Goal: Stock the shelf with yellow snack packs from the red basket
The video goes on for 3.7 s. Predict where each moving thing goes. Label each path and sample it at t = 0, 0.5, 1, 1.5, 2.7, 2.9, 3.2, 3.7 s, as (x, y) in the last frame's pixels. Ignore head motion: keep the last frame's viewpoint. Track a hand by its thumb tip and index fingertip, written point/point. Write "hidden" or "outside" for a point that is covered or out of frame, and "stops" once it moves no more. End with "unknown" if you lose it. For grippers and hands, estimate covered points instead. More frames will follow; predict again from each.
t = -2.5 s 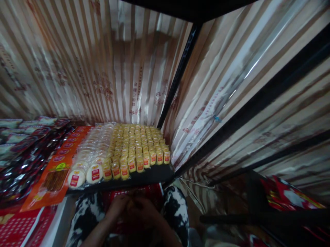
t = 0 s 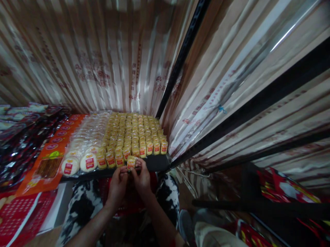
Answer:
yellow snack pack: (131, 163) (129, 161) (128, 159) (129, 158) (130, 157) (129, 157) (125, 159) (125, 159)
left hand: (127, 174)/(127, 170) (127, 173)/(127, 168) (127, 173)/(126, 164) (128, 173)/(127, 164) (128, 164)/(127, 154) (128, 163)/(127, 154) (123, 172)/(123, 163) (120, 172)/(122, 163)
right hand: (133, 169)/(137, 161) (132, 166)/(132, 162) (133, 166)/(132, 165) (133, 169)/(130, 164) stops

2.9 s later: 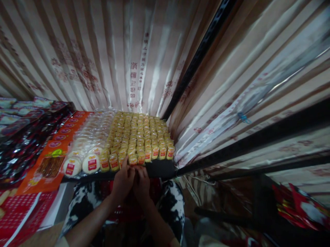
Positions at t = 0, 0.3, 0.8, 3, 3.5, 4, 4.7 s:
left hand: (132, 168)/(131, 156) (126, 177)/(127, 166) (123, 176)/(125, 166) unknown

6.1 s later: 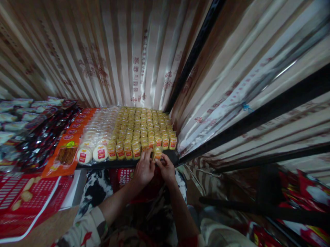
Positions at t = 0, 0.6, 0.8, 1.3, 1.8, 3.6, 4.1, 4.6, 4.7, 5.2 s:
yellow snack pack: (157, 154) (154, 150) (152, 149) stops
right hand: (156, 160)/(158, 154) (154, 154)/(155, 151) stops

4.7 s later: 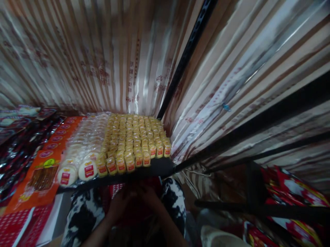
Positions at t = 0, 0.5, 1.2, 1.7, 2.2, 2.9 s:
yellow snack pack: hidden (142, 187) (151, 173) (158, 161) (154, 156) (153, 155)
left hand: (130, 193)/(133, 190) (139, 189)/(140, 184) (151, 175)/(152, 168) (154, 169)/(156, 161) (147, 174)/(152, 165) (146, 174)/(151, 164)
right hand: (139, 189)/(136, 188) (149, 184)/(148, 192) (153, 183)/(154, 170) (157, 165)/(162, 158) (153, 160)/(157, 159) (158, 163)/(155, 159)

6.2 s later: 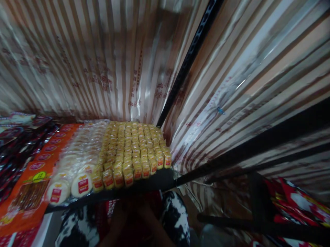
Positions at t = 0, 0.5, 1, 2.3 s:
yellow snack pack: hidden (134, 215) (141, 205) (163, 171)
left hand: (131, 203)/(129, 199) (129, 212)/(129, 204) (137, 205)/(139, 196) (162, 182)/(165, 176)

